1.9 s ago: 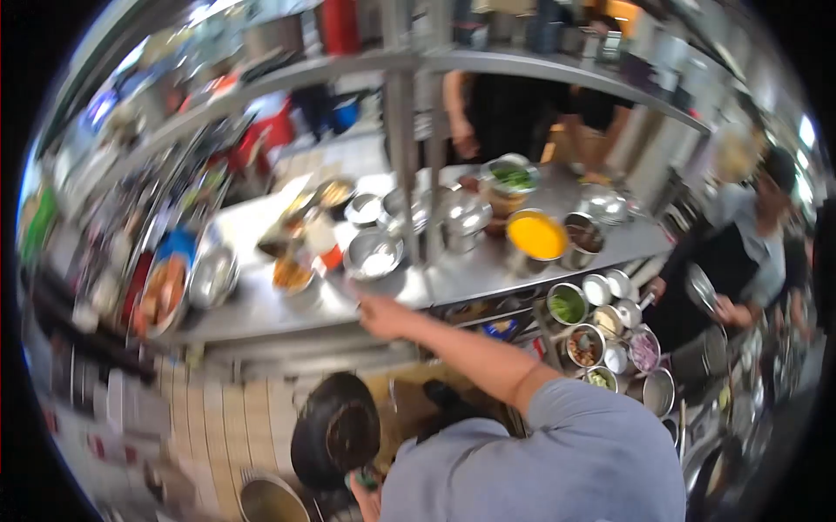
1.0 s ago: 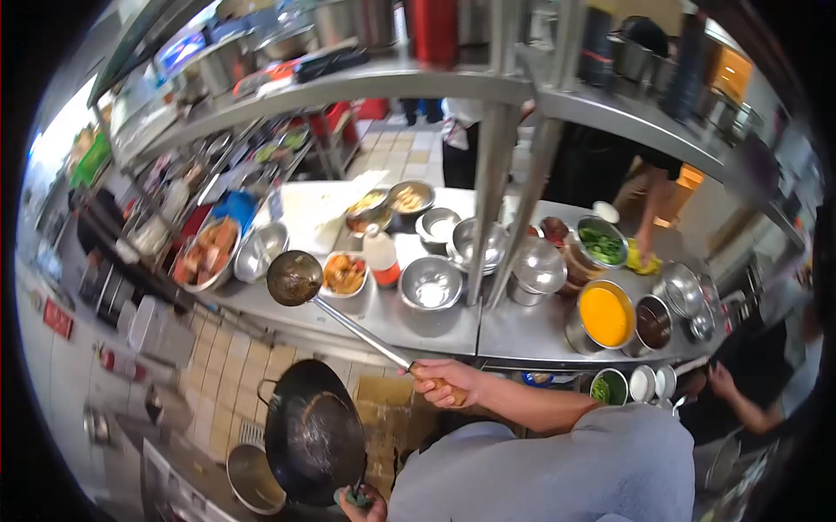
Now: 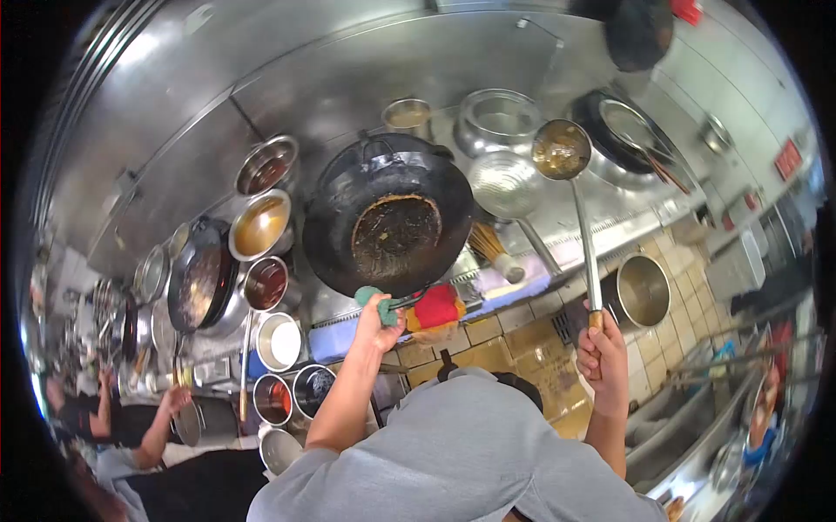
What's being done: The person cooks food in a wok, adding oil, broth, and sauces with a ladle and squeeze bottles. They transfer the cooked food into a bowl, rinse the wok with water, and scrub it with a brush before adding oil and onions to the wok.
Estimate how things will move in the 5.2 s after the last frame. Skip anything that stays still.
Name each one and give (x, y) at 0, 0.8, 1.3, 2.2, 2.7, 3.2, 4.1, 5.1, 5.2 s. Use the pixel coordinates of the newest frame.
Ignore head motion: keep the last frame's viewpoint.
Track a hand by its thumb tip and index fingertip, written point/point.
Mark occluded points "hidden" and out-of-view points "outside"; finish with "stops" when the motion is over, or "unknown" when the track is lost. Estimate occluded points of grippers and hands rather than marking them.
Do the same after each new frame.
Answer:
black wok: (388, 218) (371, 197) (371, 197) (371, 197) (371, 197) hidden hidden hidden hidden
long steel ladle with wooden grip: (579, 215) (414, 113) (463, 105) hidden hidden hidden hidden hidden hidden
green cloth: (376, 304) (405, 304) (433, 299) (427, 321) hidden hidden hidden hidden hidden
left hand: (387, 292)/(389, 299) (406, 287)/(406, 291) (430, 307)/(418, 290) (503, 450)/(508, 447) outside unknown
right hand: (595, 329)/(593, 305) (418, 117)/(417, 116) (504, 153)/(498, 133) (446, 253)/(430, 244) (448, 492)/(440, 497) outside outside outside outside

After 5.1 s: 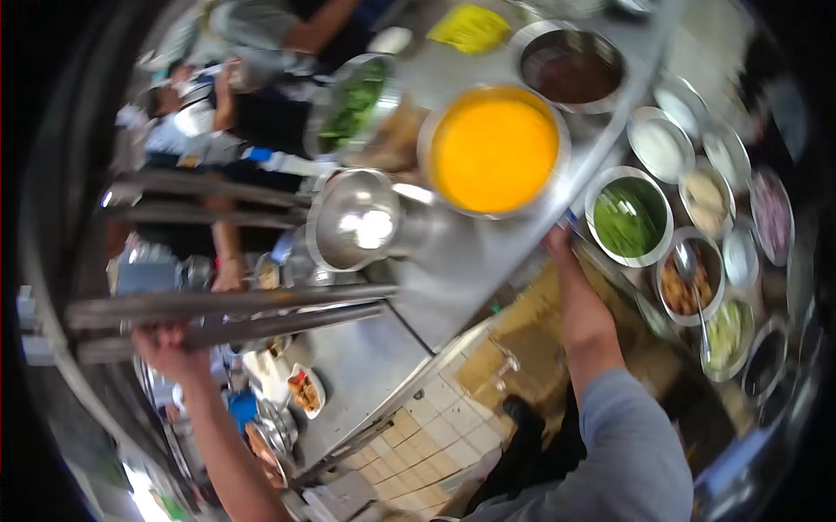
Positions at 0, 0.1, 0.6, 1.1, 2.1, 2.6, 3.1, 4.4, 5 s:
white square dish of braised meat: hidden hidden hidden (554, 381) (299, 426) (272, 408) (280, 408) (217, 307) (209, 275)
left hand: (137, 323)/(145, 310) (136, 320)/(144, 307) (142, 313)/(146, 283) (136, 317)/(158, 326) (335, 461)/(340, 451) (286, 418)/(296, 414) (307, 416)/(309, 410) (227, 314)/(229, 316) (218, 286)/(217, 281)
right hand: (549, 216)/(552, 210) (555, 219)/(555, 218) (551, 240)/(557, 238) (578, 380)/(572, 375) (340, 431)/(336, 422) (313, 405)/(312, 396) (314, 407)/(314, 398) (378, 394)/(363, 382) (378, 395)/(366, 383)

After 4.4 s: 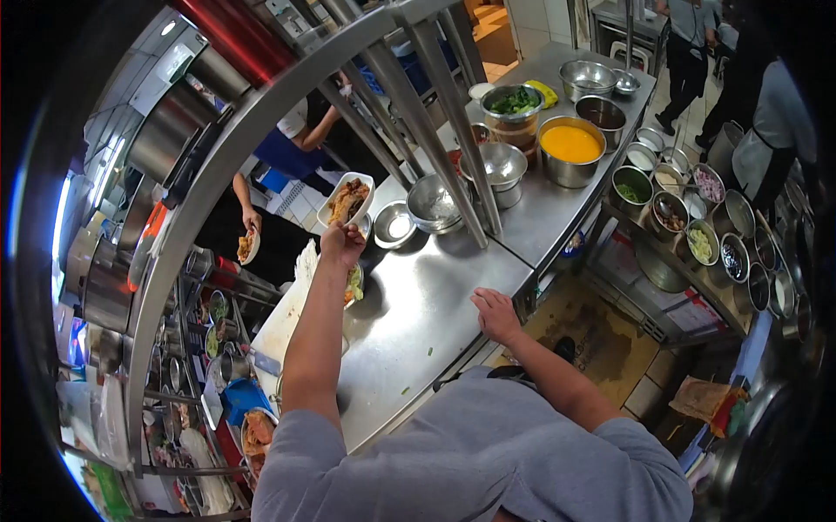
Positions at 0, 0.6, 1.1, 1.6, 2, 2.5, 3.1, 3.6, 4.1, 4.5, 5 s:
white square dish of braised meat: (346, 201) (336, 180) (332, 181) (346, 149) (346, 149) hidden hidden hidden hidden hidden hidden
left hand: (340, 221)/(345, 221) (332, 198)/(336, 193) (335, 196)/(334, 189) (463, 300)/(475, 295) (488, 398)/(479, 399) (520, 361)/(516, 365) (617, 323)/(617, 325) (679, 322)/(675, 323) (692, 345)/(685, 342) (677, 484)/(664, 485) outside
right hand: (484, 314)/(475, 298) (485, 314)/(477, 299) (483, 314)/(474, 297) (482, 313)/(474, 296) (585, 334)/(581, 336) (682, 424)/(678, 422) (624, 445)/(626, 442) outside unknown

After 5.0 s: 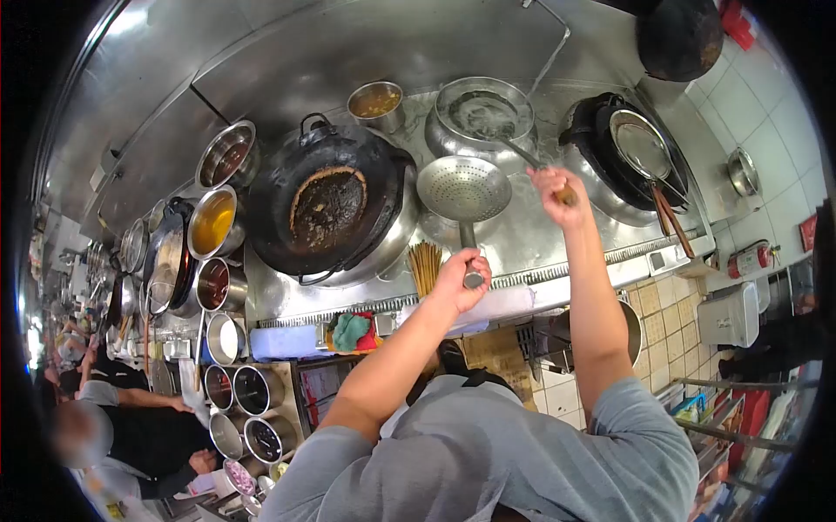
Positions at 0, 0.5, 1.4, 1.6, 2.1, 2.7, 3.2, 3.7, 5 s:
long steel ladle with wooden grip: (519, 150) (531, 232) (499, 130) (482, 125) (382, 192) (402, 214) (485, 129) (428, 151) (452, 258)
perforated steel skimmer: (464, 189) (482, 152) (458, 187) stops
left hand: (478, 251)/(474, 256) (510, 248)/(509, 254) (472, 322)/(472, 320) (339, 282)/(337, 284) (325, 277)/(325, 273) stops
right hand: (551, 169)/(538, 167) (562, 298)/(560, 295) (505, 139)/(510, 137) (499, 127)/(507, 131) (407, 230)/(382, 221) (429, 321)/(442, 283) (482, 140)/(481, 141) (459, 170)/(434, 163) (422, 309)/(438, 285)

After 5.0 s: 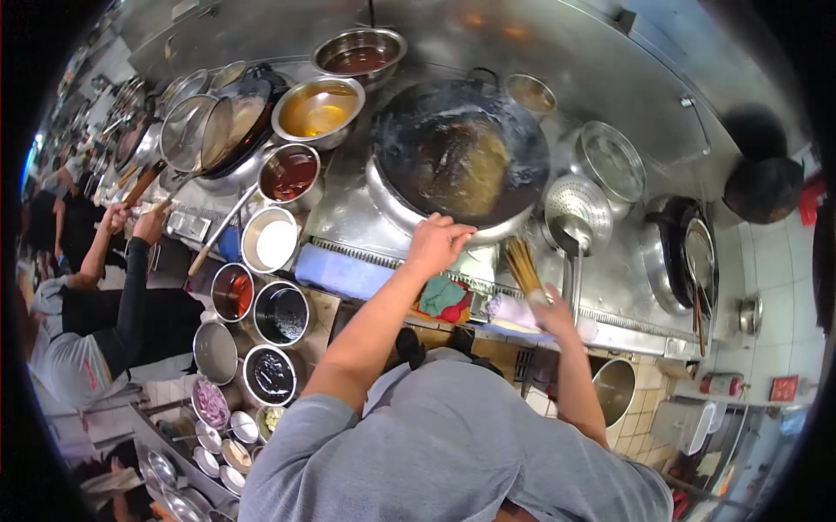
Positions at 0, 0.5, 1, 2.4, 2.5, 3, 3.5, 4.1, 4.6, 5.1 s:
bamboo wok brush: (526, 274) (444, 152) (478, 128) (470, 121) (456, 138) (445, 157) (433, 160) (497, 193) (485, 152) (504, 122)
left hand: (468, 237)/(473, 230) (466, 238)/(470, 231) (465, 238)/(466, 232) (475, 238)/(466, 229) (473, 237)/(462, 229) (465, 237)/(457, 233) (467, 235)/(450, 238) (457, 229)/(441, 231) (456, 232)/(441, 231) (453, 224)/(440, 230)
right hand: (534, 306)/(546, 290) (469, 172)/(468, 157) (491, 143)/(497, 137) (496, 138)/(496, 127) (480, 157)/(476, 145) (468, 176)/(473, 168) (455, 187)/(456, 170) (530, 206)/(523, 199) (508, 171)/(511, 169) (521, 141)/(525, 139)

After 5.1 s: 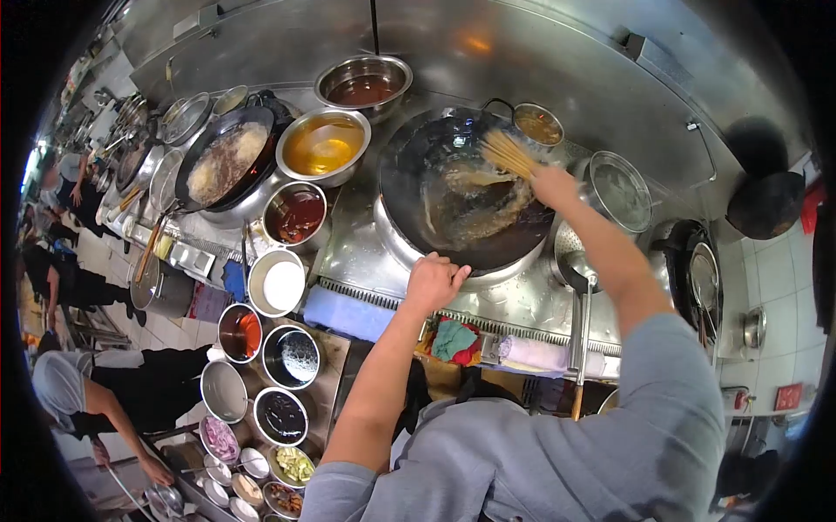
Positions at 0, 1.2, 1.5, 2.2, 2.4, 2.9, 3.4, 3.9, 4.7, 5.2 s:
black wok: (468, 191) (505, 182) (540, 188) (468, 201) stops
long steel ladle with wooden grip: (583, 320) (583, 320) (583, 320) (583, 320) (583, 320) (583, 320) (583, 320) (583, 320) (582, 206) (364, 163)
bamboo wok brush: (515, 159) (522, 263) (537, 213) (656, 67) (586, 55) (573, 121) (616, 124) (547, 325) (542, 339) hidden
left hand: (467, 273)/(453, 279) (478, 250)/(474, 263) (521, 276)/(514, 283) (421, 256)/(418, 271) (445, 257)/(447, 269) (442, 256)/(448, 266) (445, 264)/(450, 272) (470, 301)/(463, 292) (461, 347)/(459, 329) (374, 420)/(370, 419)
right hand: (533, 182)/(537, 179) (552, 313)/(556, 282) (544, 253)/(549, 238) (667, 112)/(674, 89) (587, 87)/(598, 77) (581, 153)/(584, 156) (617, 152)/(626, 154) (559, 363)/(558, 342) (571, 302)/(572, 296) (392, 227)/(394, 227)

